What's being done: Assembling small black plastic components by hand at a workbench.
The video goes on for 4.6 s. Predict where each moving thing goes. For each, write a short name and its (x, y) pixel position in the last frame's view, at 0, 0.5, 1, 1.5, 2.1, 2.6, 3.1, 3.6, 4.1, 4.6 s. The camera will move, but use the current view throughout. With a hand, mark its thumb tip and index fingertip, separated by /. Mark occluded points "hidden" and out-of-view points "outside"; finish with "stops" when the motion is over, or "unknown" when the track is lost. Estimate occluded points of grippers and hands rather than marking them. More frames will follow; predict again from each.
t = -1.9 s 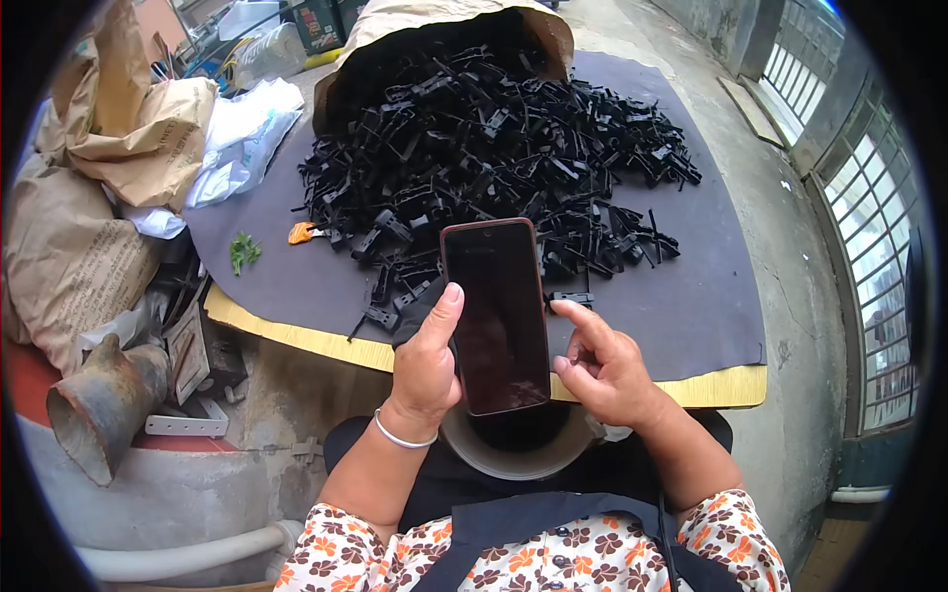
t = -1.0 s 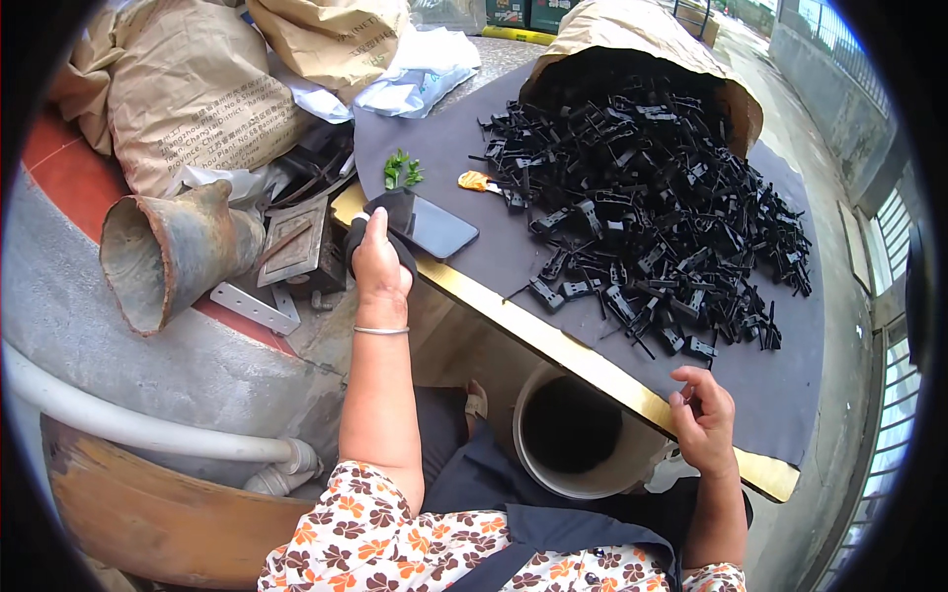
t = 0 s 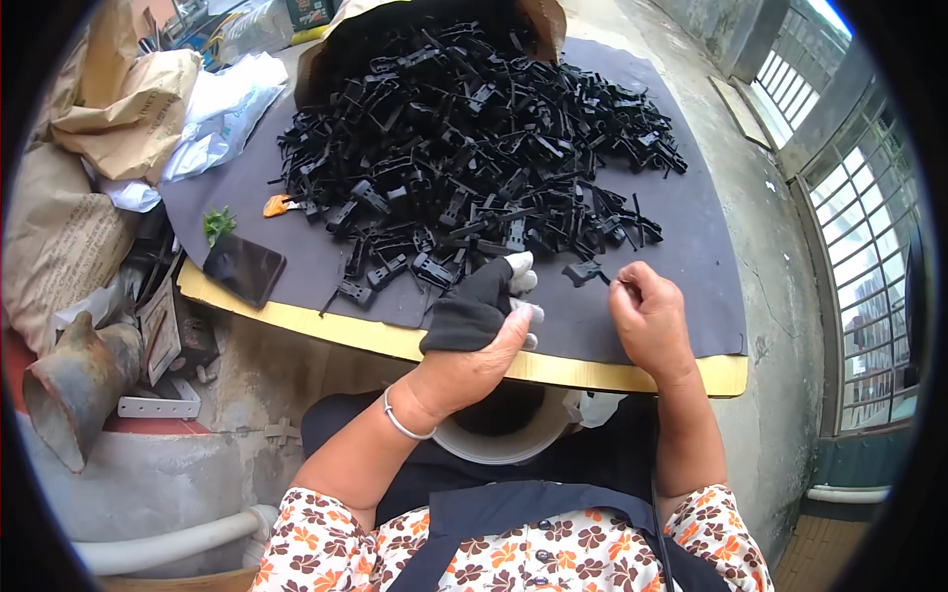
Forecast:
small metal wrench tool: hidden (552, 352) (558, 338) (564, 324) (562, 327) (561, 334) (572, 342) (575, 318) (577, 298) (579, 281)
black plastic clip part: (584, 274) (535, 290) (555, 338) (538, 319) (546, 324) (540, 337) (534, 330) (526, 331) (521, 345) hidden
left hand: (529, 306)/(527, 265) (545, 315)/(532, 247) (555, 344)/(580, 295) (541, 343)/(554, 304) (543, 347)/(561, 302) (544, 348)/(563, 303) (531, 342)/(538, 290) (531, 355)/(542, 326) (526, 369)/(533, 350) (523, 347)/(532, 322)
right hand: (619, 281)/(621, 287) (549, 359)/(566, 349) (555, 327)/(577, 330) (566, 323)/(568, 332) (555, 336)/(563, 344) (551, 350)/(559, 350) (557, 346)/(563, 330) (550, 341)/(553, 350) (533, 349)/(540, 357) (581, 284)/(587, 271)

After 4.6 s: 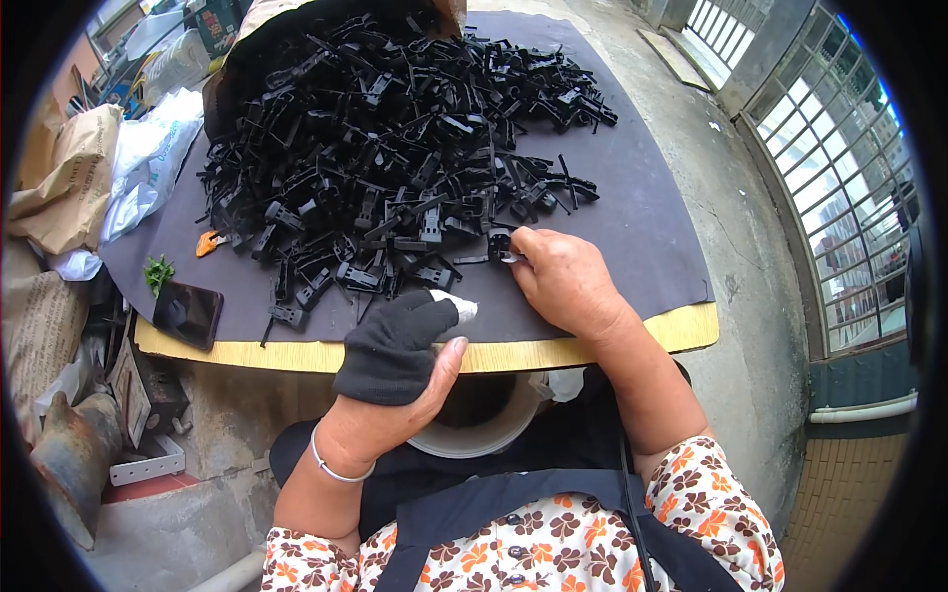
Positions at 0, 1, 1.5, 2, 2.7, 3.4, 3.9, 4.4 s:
small metal wrench tool: (512, 259) (511, 314) (522, 311) (489, 311) (506, 318) (486, 321) (488, 334) (482, 290)
black plastic clip part: (501, 244) (462, 297) (489, 335) (475, 315) (447, 295) (464, 321) hidden hidden
black plastic clip part: (432, 275) (432, 275) (432, 275) (432, 275) (432, 275) (432, 275) (432, 275) (457, 289)
left hand: (457, 342)/(460, 315) (483, 305)/(473, 253) (491, 341)/(511, 284) (471, 339)/(484, 290) (462, 316)/(457, 261) (477, 342)/(478, 310) (447, 390)/(445, 362) (422, 371)/(430, 353)
right hand: (516, 261)/(520, 246) (502, 326)/(513, 315) (482, 327)/(513, 315) (483, 327)/(502, 335) (501, 329)/(491, 310) (490, 326)/(498, 334) (479, 351)/(502, 343) (475, 303)/(476, 277)

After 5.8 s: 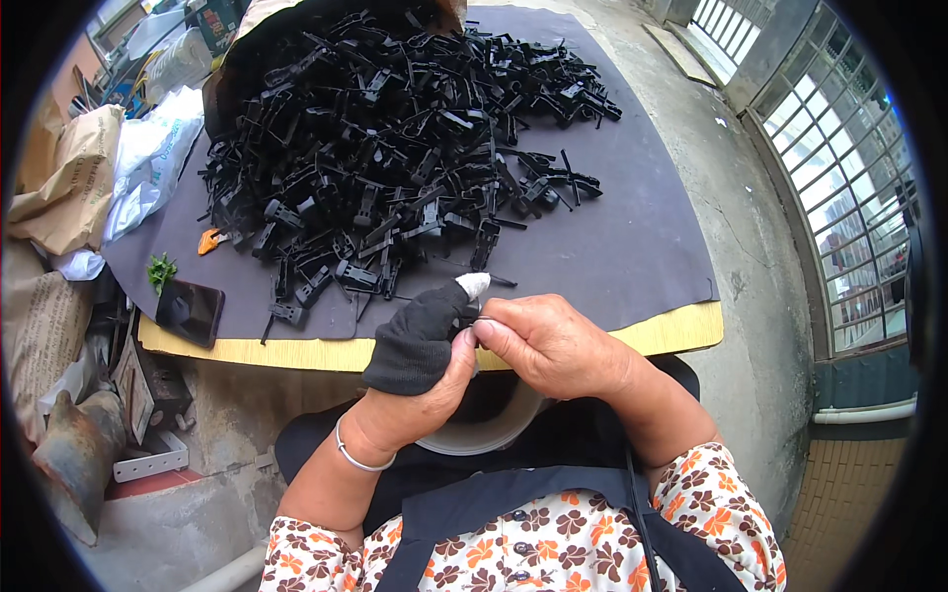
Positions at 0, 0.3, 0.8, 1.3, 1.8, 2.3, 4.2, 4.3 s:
black plastic clip part: (465, 317) (458, 312) (446, 302) (464, 320) (459, 324) hidden hidden hidden
black plastic clip part: (486, 244) (486, 244) (486, 244) (486, 244) (486, 244) (486, 244) (427, 291) (425, 292)
left hand: (465, 338)/(471, 292) (464, 339)/(477, 293) (455, 324)/(454, 279) (473, 345)/(487, 303) (466, 345)/(470, 312) (459, 379)/(459, 342) (442, 310)/(443, 262) (440, 306)/(435, 258)
right hand: (481, 329)/(496, 338) (469, 326)/(480, 338) (485, 334)/(487, 318) (477, 332)/(492, 310) (476, 332)/(489, 341) (509, 290)/(521, 284) (485, 333)/(478, 317) (488, 329)/(480, 312)

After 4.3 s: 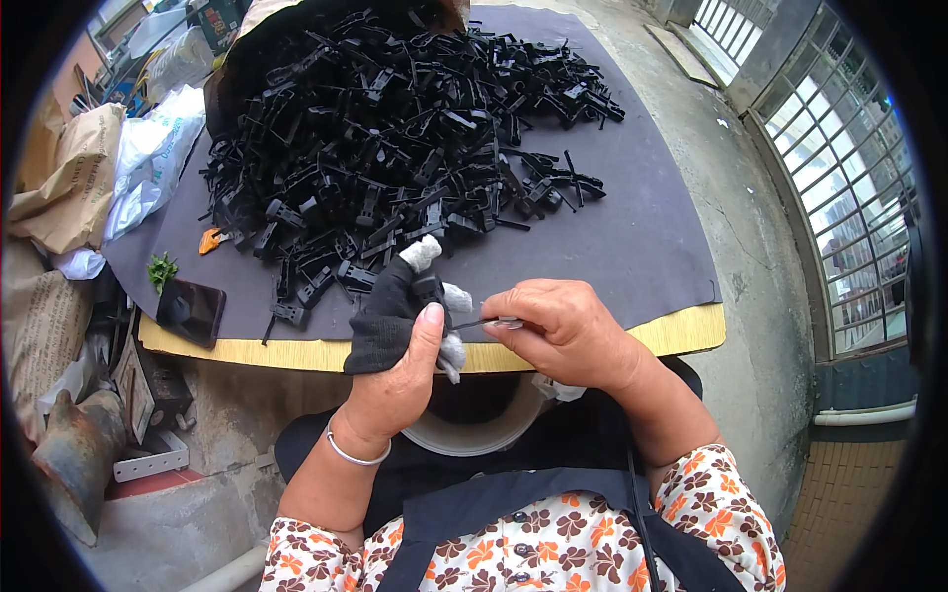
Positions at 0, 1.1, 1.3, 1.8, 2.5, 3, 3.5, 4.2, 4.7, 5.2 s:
small metal wrench tool: (505, 323) (492, 325) hidden hidden hidden (557, 261) (552, 294) (529, 364) (530, 341) (497, 316)
black plastic clip part: (428, 292) (457, 323) (458, 324) (458, 329) (456, 350) (454, 364) (478, 362) hidden hidden hidden
black plastic clip part: hidden hidden hidden (586, 186) (581, 181) (528, 264) (529, 286) (496, 361) (491, 324) (485, 325)
left hand: (443, 306)/(438, 257) (470, 346)/(476, 312) (470, 344)/(473, 314) (470, 347)/(473, 317) (467, 377)/(481, 356) (451, 321)/(471, 273) (437, 339)/(472, 281) (468, 348)/(471, 293) (480, 345)/(496, 293) (480, 336)/(493, 288)
right hand: (491, 329)/(483, 313) (479, 334)/(491, 337) (480, 329)/(494, 337) (477, 334)/(491, 343) (566, 178)/(576, 177) (546, 272)/(543, 238) (540, 305)/(545, 273) (507, 372)/(504, 346) (479, 359)/(508, 339) (494, 331)/(510, 339)

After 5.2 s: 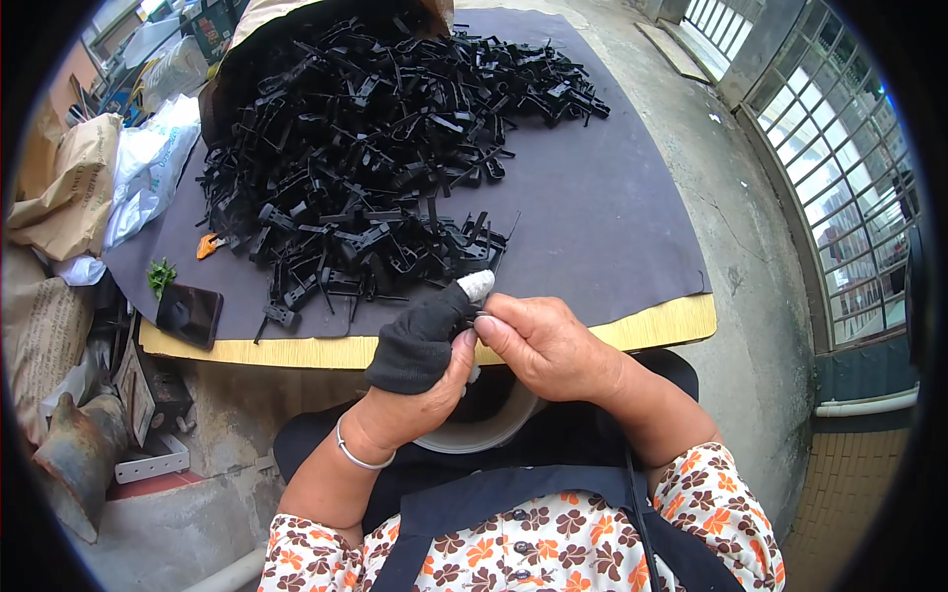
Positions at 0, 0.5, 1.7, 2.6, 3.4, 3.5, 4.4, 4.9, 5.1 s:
small metal wrench tool: (483, 312) hidden hidden hidden hidden hidden (493, 326) (514, 304) (511, 310)
black plastic clip part: (471, 259) (471, 259) (471, 259) (468, 283) (465, 312) (461, 316) (449, 297) (465, 327) (464, 328)
left hand: (467, 332)/(478, 285) (470, 336)/(477, 290) (464, 346)/(470, 312) (452, 334)/(448, 294) (469, 337)/(471, 298) (465, 335)/(466, 296) (456, 321)/(450, 277) (476, 355)/(485, 314) (473, 349)/(480, 315)
right hand: (479, 326)/(496, 335) (475, 319)/(475, 324) (471, 336)/(486, 342) (488, 297)/(501, 287) (476, 322)/(497, 323) (477, 321)/(496, 326) (486, 337)/(484, 321) (477, 340)/(490, 310) (478, 337)/(498, 320)

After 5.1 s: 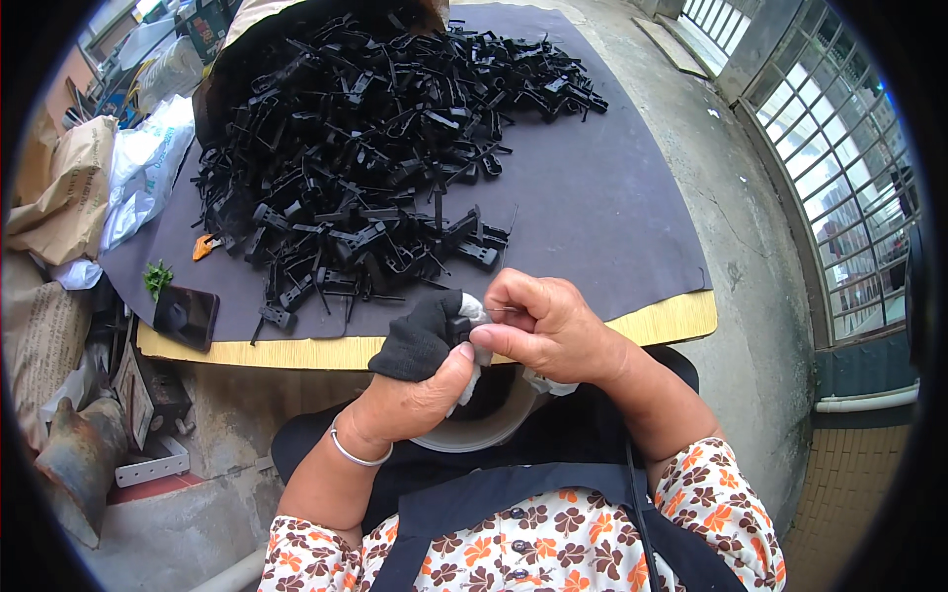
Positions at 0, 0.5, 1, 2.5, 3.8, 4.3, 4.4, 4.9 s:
small metal wrench tool: (508, 309) hidden hidden (461, 327) (520, 393) (482, 319) (480, 322) (474, 314)
black plastic clip part: (459, 329) (444, 338) (435, 342) (439, 339) hidden hidden hidden hidden
black plastic clip part: hidden hidden hidden hidden (479, 317) (466, 319) (464, 319) (456, 322)
left hand: (470, 349)/(477, 314) (451, 351)/(461, 331) (444, 352)/(454, 332) (443, 357)/(459, 314) (477, 336)/(468, 299) (468, 342)/(468, 308) (466, 339)/(464, 306) (459, 342)/(459, 312)
right hand: (475, 337)/(495, 319) (460, 338)/(477, 343) (445, 337)/(468, 344) (457, 347)/(468, 344) (473, 373)/(487, 352) (479, 322)/(500, 313) (478, 329)/(496, 332) (471, 326)/(490, 340)

